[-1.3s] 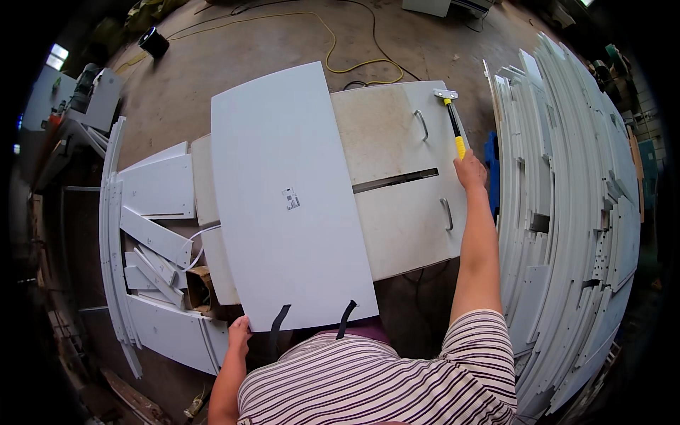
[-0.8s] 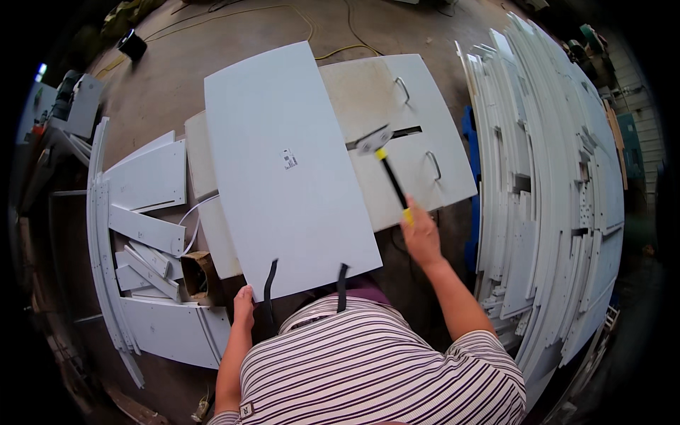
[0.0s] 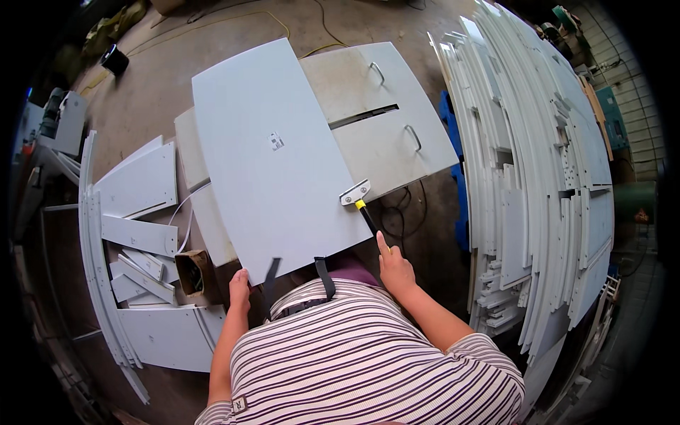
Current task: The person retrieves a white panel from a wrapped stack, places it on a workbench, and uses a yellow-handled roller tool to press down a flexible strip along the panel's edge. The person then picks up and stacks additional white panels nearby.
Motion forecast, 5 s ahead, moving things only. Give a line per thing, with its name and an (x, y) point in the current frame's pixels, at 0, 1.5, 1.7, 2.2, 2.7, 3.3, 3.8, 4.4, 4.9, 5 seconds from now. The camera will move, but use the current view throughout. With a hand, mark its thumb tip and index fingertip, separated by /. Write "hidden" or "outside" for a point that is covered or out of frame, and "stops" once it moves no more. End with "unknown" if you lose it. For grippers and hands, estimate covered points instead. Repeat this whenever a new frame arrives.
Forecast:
yellow-and-black handled scraper: (369, 220) (300, 72) (295, 64) (305, 50) (306, 254) (291, 257) (253, 206) (207, 137) (205, 78) (244, 66)
left hand: (243, 269)/(250, 269) (246, 280)/(252, 280) (247, 281)/(253, 281) (259, 276)/(266, 280) (286, 286)/(290, 281) (275, 320)/(278, 319) (280, 322)/(283, 320) (294, 322)/(297, 320) (306, 314)/(308, 313) (299, 310)/(301, 308)
right hand: (382, 259)/(381, 234) (312, 96)/(310, 82) (306, 86)/(305, 73) (312, 77)/(314, 59) (349, 270)/(325, 255) (330, 278)/(309, 261) (289, 227)/(273, 209) (229, 149)/(221, 139) (225, 96)/(224, 87) (267, 86)/(268, 78)

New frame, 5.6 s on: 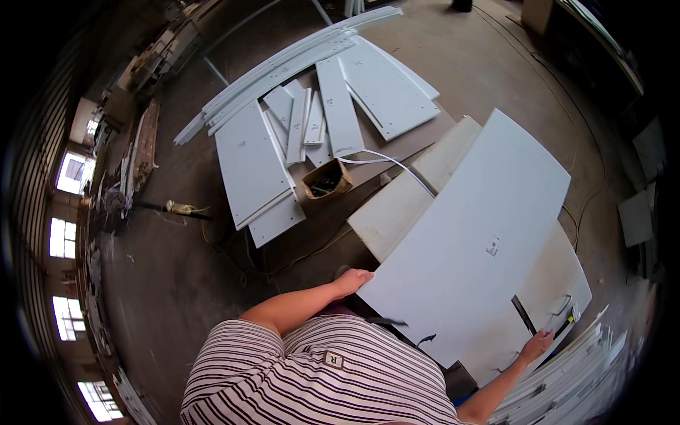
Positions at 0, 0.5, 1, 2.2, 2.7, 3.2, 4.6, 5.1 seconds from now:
yellow-and-black handled scraper: (560, 330) (553, 337) (553, 337) (553, 337) (553, 337) (553, 337) (474, 388) (434, 403)
plain white panel with label: (478, 250) (477, 236) (477, 236) (477, 236) hidden hidden hidden hidden
white panel with drilled holes and groove: (252, 165) (252, 165) (250, 163) (279, 187) (459, 251) (475, 252) stops
left hand: (371, 275)/(373, 279) (266, 252)/(267, 258) (245, 227)/(253, 230) (230, 259)/(241, 269) (339, 259)/(335, 268) (360, 274)/(359, 275) (376, 278)/(381, 280) (382, 278)/(386, 282)
right hand: (543, 329)/(552, 327) (339, 261)/(340, 260) (326, 254)/(330, 256) (344, 177)/(351, 192) (509, 303)/(503, 307) (484, 324)/(482, 327) (439, 411)/(459, 402) (398, 422)/(419, 415)

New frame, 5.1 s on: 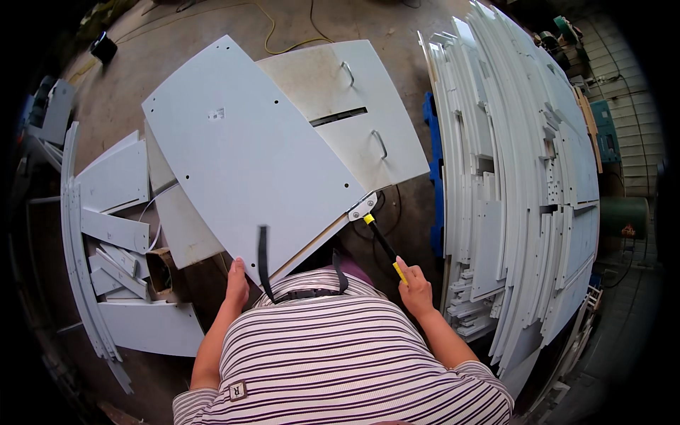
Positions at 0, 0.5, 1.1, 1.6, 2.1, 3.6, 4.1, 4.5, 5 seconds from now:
yellow-and-black handled scraper: (382, 241) (379, 227) (343, 170) (310, 122) (270, 74) (376, 95) (387, 98) stops
white panel with drilled holes and groove: (246, 159) (247, 159) (245, 157) (247, 153) (243, 152) (239, 150) (264, 145) (265, 186) (315, 174)
left hand: (237, 258)/(247, 255) (238, 258)/(248, 255) (238, 260)/(248, 257) (242, 272)/(250, 268) (268, 302)/(271, 301) (245, 250)/(250, 249) (264, 247)/(266, 245) (269, 294)/(272, 290) (286, 288)/(288, 283)
right hand: (405, 281)/(400, 258) (398, 269)/(395, 243) (371, 214)/(362, 188) (341, 161)/(328, 137) (290, 100)/(282, 84) (374, 133)/(375, 127) (369, 180)/(373, 177) (365, 198)/(364, 208) (404, 226)/(398, 235)

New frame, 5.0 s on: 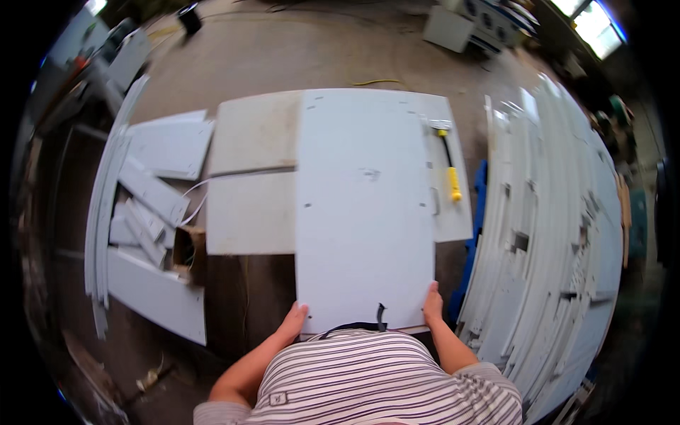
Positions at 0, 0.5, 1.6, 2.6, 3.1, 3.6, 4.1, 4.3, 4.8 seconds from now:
white plastic strap: (198, 186) (205, 181) (390, 158) (376, 130) (370, 128) (370, 125) (458, 89) (463, 80) (453, 114)
left hand: (306, 306)/(308, 302) (219, 179)/(206, 183) (218, 143)/(213, 124) (341, 183)/(309, 156) (314, 183)/(297, 162) (313, 170)/(300, 154) (394, 171)/(387, 166) (401, 175)/(396, 176) (390, 183)/(387, 188)
right hand: (433, 282)/(425, 290) (441, 283)/(431, 284) (476, 160)/(475, 163) (427, 154)/(424, 149) (422, 156)/(420, 153) (430, 155)/(426, 152) (458, 153)/(442, 161) (455, 154)/(438, 164) (441, 167)/(432, 177)

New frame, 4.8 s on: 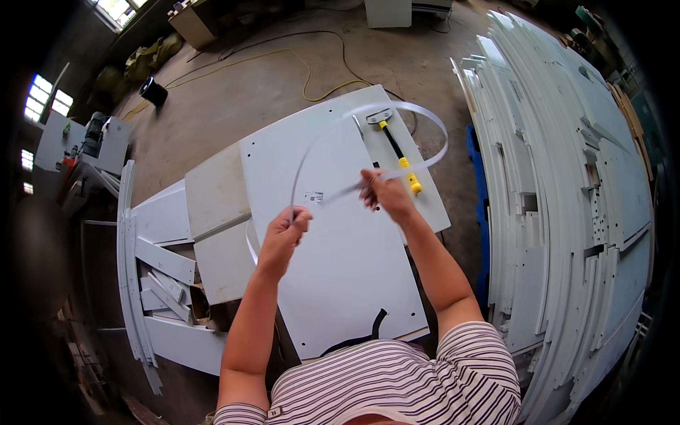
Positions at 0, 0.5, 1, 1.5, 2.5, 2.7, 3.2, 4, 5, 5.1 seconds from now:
white panel with drilled holes and groove: (323, 225) (323, 225) (323, 225) (323, 225) (338, 216) (339, 219) (337, 217) (332, 223) (313, 163) (314, 162)
white plastic strap: (367, 107) (295, 164) (288, 165) (283, 184) (290, 118) stops
white plastic strap: hidden hidden hidden hidden hidden hidden hidden hidden (199, 240) (218, 232)
left hand: (301, 216)/(303, 220) (211, 245)/(209, 244) (201, 253)/(198, 254) (202, 251)/(199, 248) (305, 317)/(311, 319) (319, 305)/(320, 309) (326, 297)/(323, 303) (296, 332)/(298, 338) (218, 241)/(226, 245) (215, 232)/(222, 237)
right hand: (370, 172)/(366, 185) (390, 150)/(396, 154) (399, 151)/(400, 154) (376, 163)/(382, 163) (426, 286)/(423, 288) (425, 284)/(422, 283) (423, 283)/(422, 283) (423, 284)/(423, 288) (393, 231)/(399, 226) (394, 234)/(400, 230)

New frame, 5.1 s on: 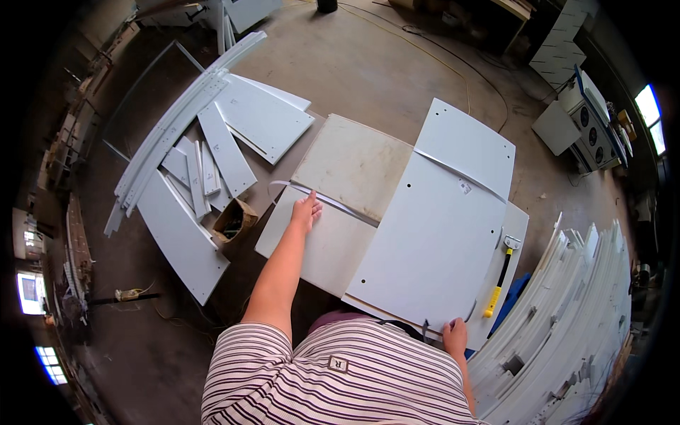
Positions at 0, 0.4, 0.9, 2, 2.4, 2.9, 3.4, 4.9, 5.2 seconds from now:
white panel with drilled holes and groove: (442, 221) (445, 219) (445, 219) (445, 219) (445, 219) (436, 209) (441, 205) (444, 209) (441, 222)
white plastic strap: (317, 195) (342, 196) (425, 239) (428, 233) (420, 229) (428, 215) stops
left hand: (313, 192)/(314, 201) (318, 175)/(328, 180) (371, 219)/(378, 219) (432, 227)/(426, 221) (431, 228)/(427, 227) (352, 275)/(342, 267) (366, 275)/(356, 269) (355, 275)/(344, 275) (348, 278)/(337, 284)
right hand: (446, 325)/(452, 327) (438, 307)/(443, 304) (492, 265)/(494, 249) (500, 269)/(493, 276) (483, 274)/(488, 271) (469, 312)/(476, 309) (449, 274)/(452, 276) (461, 310)/(453, 314) (464, 316)/(451, 320)

